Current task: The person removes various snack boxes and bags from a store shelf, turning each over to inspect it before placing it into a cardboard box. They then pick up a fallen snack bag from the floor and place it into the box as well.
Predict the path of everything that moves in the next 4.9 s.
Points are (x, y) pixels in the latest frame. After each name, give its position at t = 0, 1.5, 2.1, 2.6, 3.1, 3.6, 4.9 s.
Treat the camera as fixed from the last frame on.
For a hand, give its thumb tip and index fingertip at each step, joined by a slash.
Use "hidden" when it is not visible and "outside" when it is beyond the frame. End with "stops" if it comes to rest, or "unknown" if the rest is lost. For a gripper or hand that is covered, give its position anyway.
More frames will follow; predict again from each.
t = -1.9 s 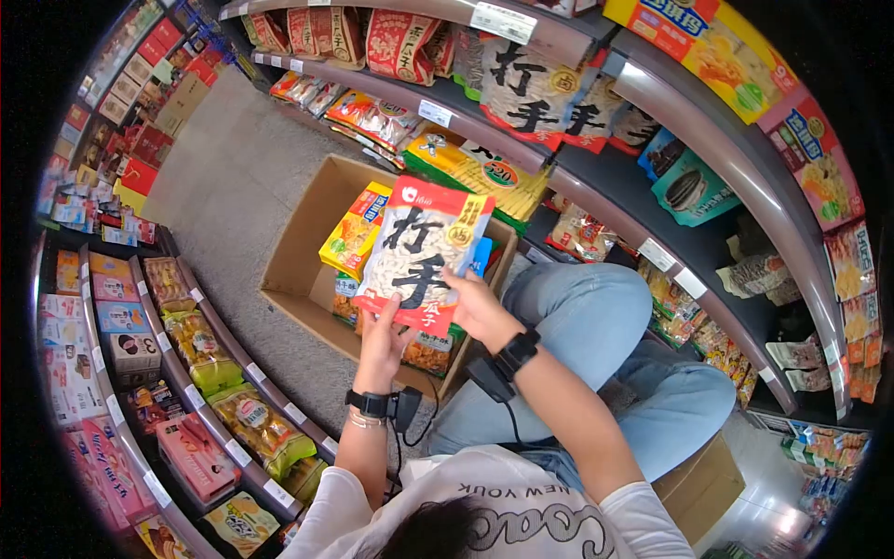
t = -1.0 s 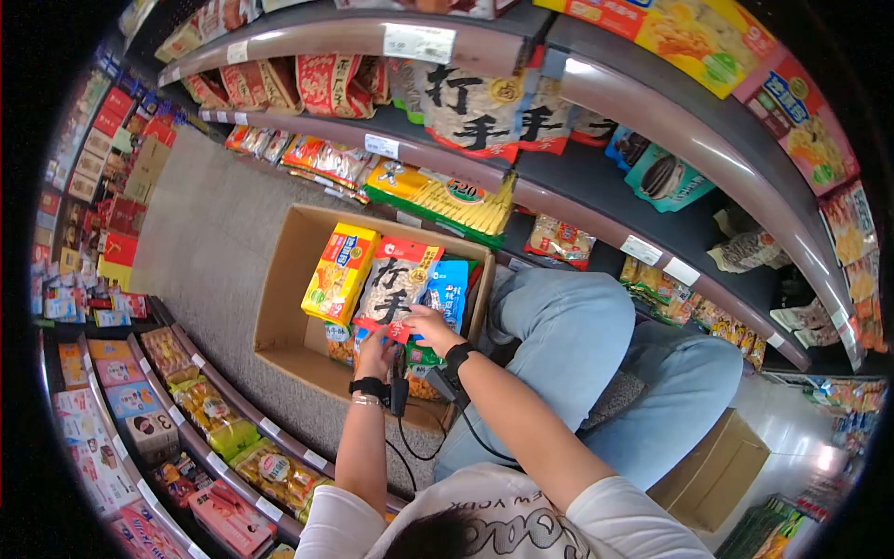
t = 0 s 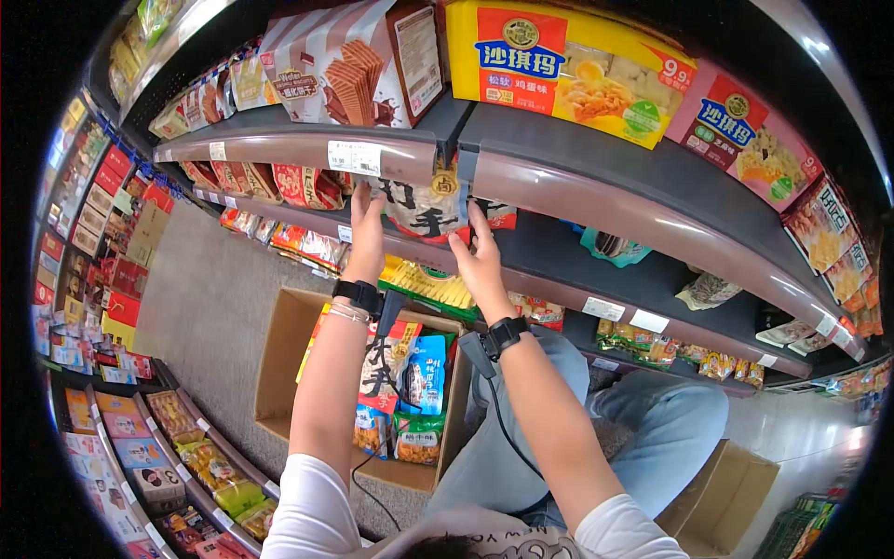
red and white sunflower seed bag: (423, 205) (522, 353) (583, 346) (554, 355) (616, 372) (611, 376) (384, 365)
left hand: (380, 191)/(362, 178) (504, 426)/(483, 392) (633, 448)/(614, 394) (563, 419)/(558, 391) (618, 452)/(608, 395) (565, 440)/(534, 385) (349, 396)/(354, 386)
right hand: (451, 235)/(472, 201) (577, 429)/(574, 395) (608, 463)/(637, 411) (632, 420)/(636, 396) (597, 456)/(639, 381) (637, 468)/(603, 425) (386, 388)/(392, 388)

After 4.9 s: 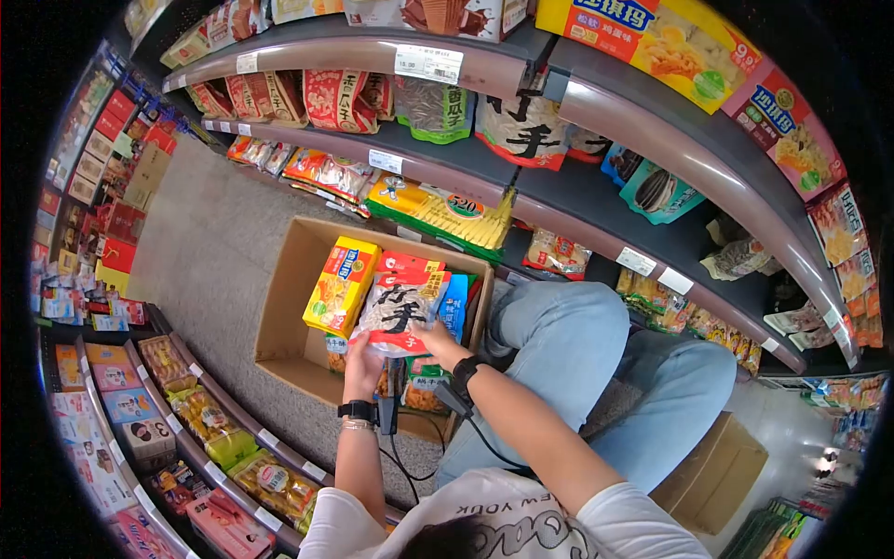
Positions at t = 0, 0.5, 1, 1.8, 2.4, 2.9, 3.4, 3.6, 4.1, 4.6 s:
red and white sunflower seed bag: (402, 302) (400, 297) (420, 306) stops
cream and clear sunflower seed bag: (739, 259) (739, 259) (739, 259) (736, 267) (732, 273) (720, 286) (683, 304) (678, 317) stops
left hand: (367, 333)/(371, 323) (389, 340)/(390, 336) (511, 291)/(508, 268) (731, 268)/(725, 242) (731, 253)/(727, 246) (708, 286)/(706, 283) (658, 304)/(659, 304) (673, 324)/(666, 311) stops
right hand: (408, 325)/(412, 326) (407, 339)/(408, 340) (557, 285)/(538, 263) (777, 280)/(778, 271) (762, 277)/(769, 271) (755, 303)/(751, 291) (709, 345)/(710, 324) (697, 352)/(696, 331) (695, 359)/(690, 338) (700, 359)/(694, 341)

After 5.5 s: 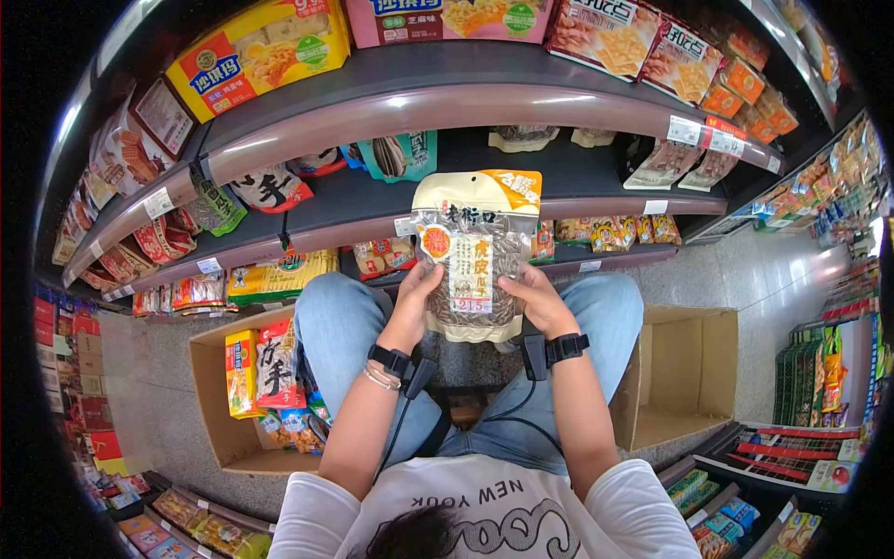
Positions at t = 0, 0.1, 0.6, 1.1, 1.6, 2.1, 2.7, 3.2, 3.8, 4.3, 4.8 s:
cream and clear sunflower seed bag: (475, 256) (475, 256) (492, 251) (440, 236) (457, 236) (461, 264) (234, 420) (284, 442) (305, 434) (316, 424) (291, 423)
left hand: (440, 267)/(447, 257) (440, 266)/(446, 257) (443, 266)/(427, 248) (452, 273)/(452, 259) (457, 273)/(462, 258) (422, 348)/(412, 296) (251, 453)/(247, 433) (305, 460)/(311, 453) (307, 443)/(318, 436) (309, 414)/(314, 412) (283, 339)/(288, 327)
right hand: (501, 279)/(493, 263) (501, 279)/(493, 263) (502, 276)/(497, 257) (512, 258)/(492, 244) (496, 275)/(504, 241) (472, 371)/(459, 294) (257, 411)/(257, 398) (301, 427)/(300, 410) (320, 418)/(317, 400) (302, 400)/(306, 392) (303, 321)/(291, 312)

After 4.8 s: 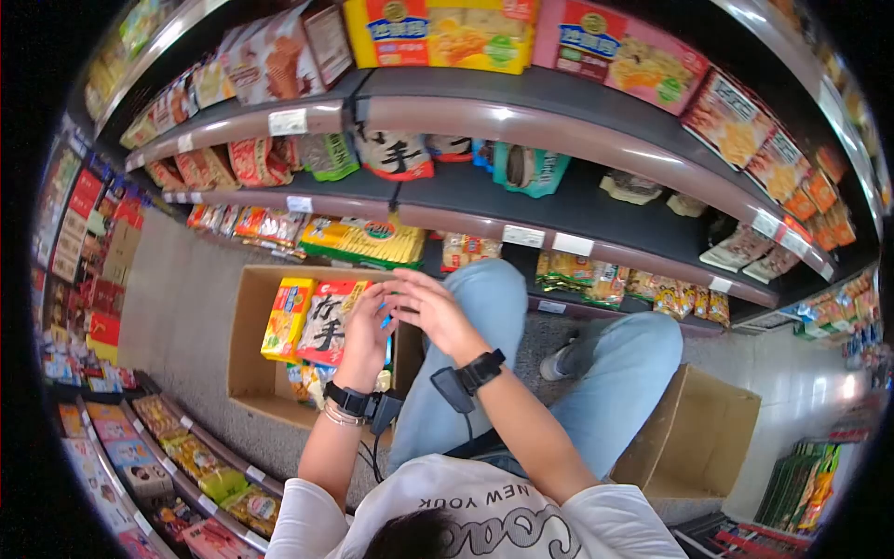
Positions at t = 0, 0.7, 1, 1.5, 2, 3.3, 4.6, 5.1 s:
teal sunflower seed bag: (529, 168) (529, 168) (533, 185) (534, 195) (551, 235) (539, 242) (337, 328) (372, 317)
left hand: (378, 296)/(385, 287) (508, 179)/(501, 166) (505, 168)/(499, 158) (500, 159)/(498, 159) (513, 225)/(516, 232) (525, 252)/(546, 254) (349, 343)/(333, 324) (372, 343)/(367, 320)
right hand: (412, 285)/(397, 273) (586, 208)/(576, 195) (567, 178)/(564, 173) (566, 181)/(565, 183) (553, 257)/(549, 249) (564, 268)/(576, 246) (358, 323)/(347, 310) (381, 335)/(395, 317)

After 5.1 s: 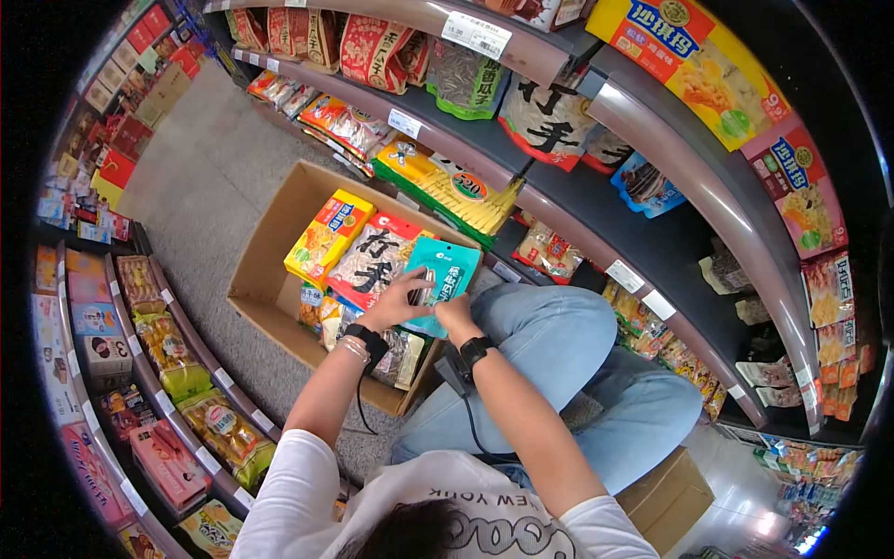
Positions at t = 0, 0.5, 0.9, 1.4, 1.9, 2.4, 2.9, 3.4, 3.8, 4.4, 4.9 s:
teal sunflower seed bag: (439, 284) (436, 281) (439, 278) (443, 276) (457, 311) stops
yellow sachima snack pack: (689, 63) (689, 63) (689, 63) (689, 63) (689, 63) (693, 58) (677, 54) (709, 81) (700, 221) (607, 332) (604, 341)
left hand: (431, 315)/(434, 286) (418, 319)/(425, 301) (425, 329)/(428, 304) (430, 327)/(430, 304) (476, 245)/(481, 220) (675, 10)/outside (656, 8)/outside (718, 68)/outside (695, 222)/(691, 155) (591, 331)/(575, 295) (588, 333)/(584, 292)
right hand: (435, 303)/(454, 288) (421, 305)/(443, 299) (424, 299)/(440, 299) (428, 297)/(428, 299) (539, 264)/(528, 236) (807, 190)/(801, 164) (788, 133)/(776, 116) (808, 186)/(819, 171) (781, 339)/(799, 312) (674, 391)/(688, 371) (669, 405)/(679, 370)

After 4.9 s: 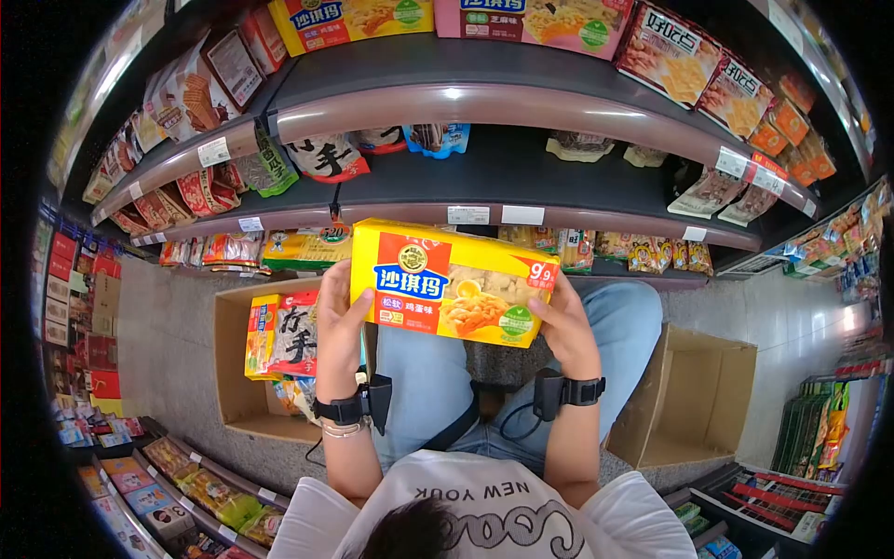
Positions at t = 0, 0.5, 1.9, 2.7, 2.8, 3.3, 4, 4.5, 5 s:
yellow sachima snack pack: (453, 284) (477, 259) (416, 303) (306, 369) (299, 369) (291, 376) (257, 389) (247, 421) (271, 416)
left hand: (372, 290)/(357, 261) (458, 319)/(420, 254) (345, 330)/(320, 288) (236, 406)/(259, 381) (236, 407)/(261, 382) (252, 423)/(252, 408) (244, 439)/(246, 429) (222, 452)/(225, 445) (226, 437)/(234, 425)
right hand: (529, 302)/(535, 260) (517, 305)/(546, 265) (491, 295)/(490, 275) (304, 337)/(310, 327) (287, 334)/(294, 325) (267, 332)/(271, 308) (261, 359)/(264, 347) (278, 349)/(283, 348) (281, 348)/(286, 346)

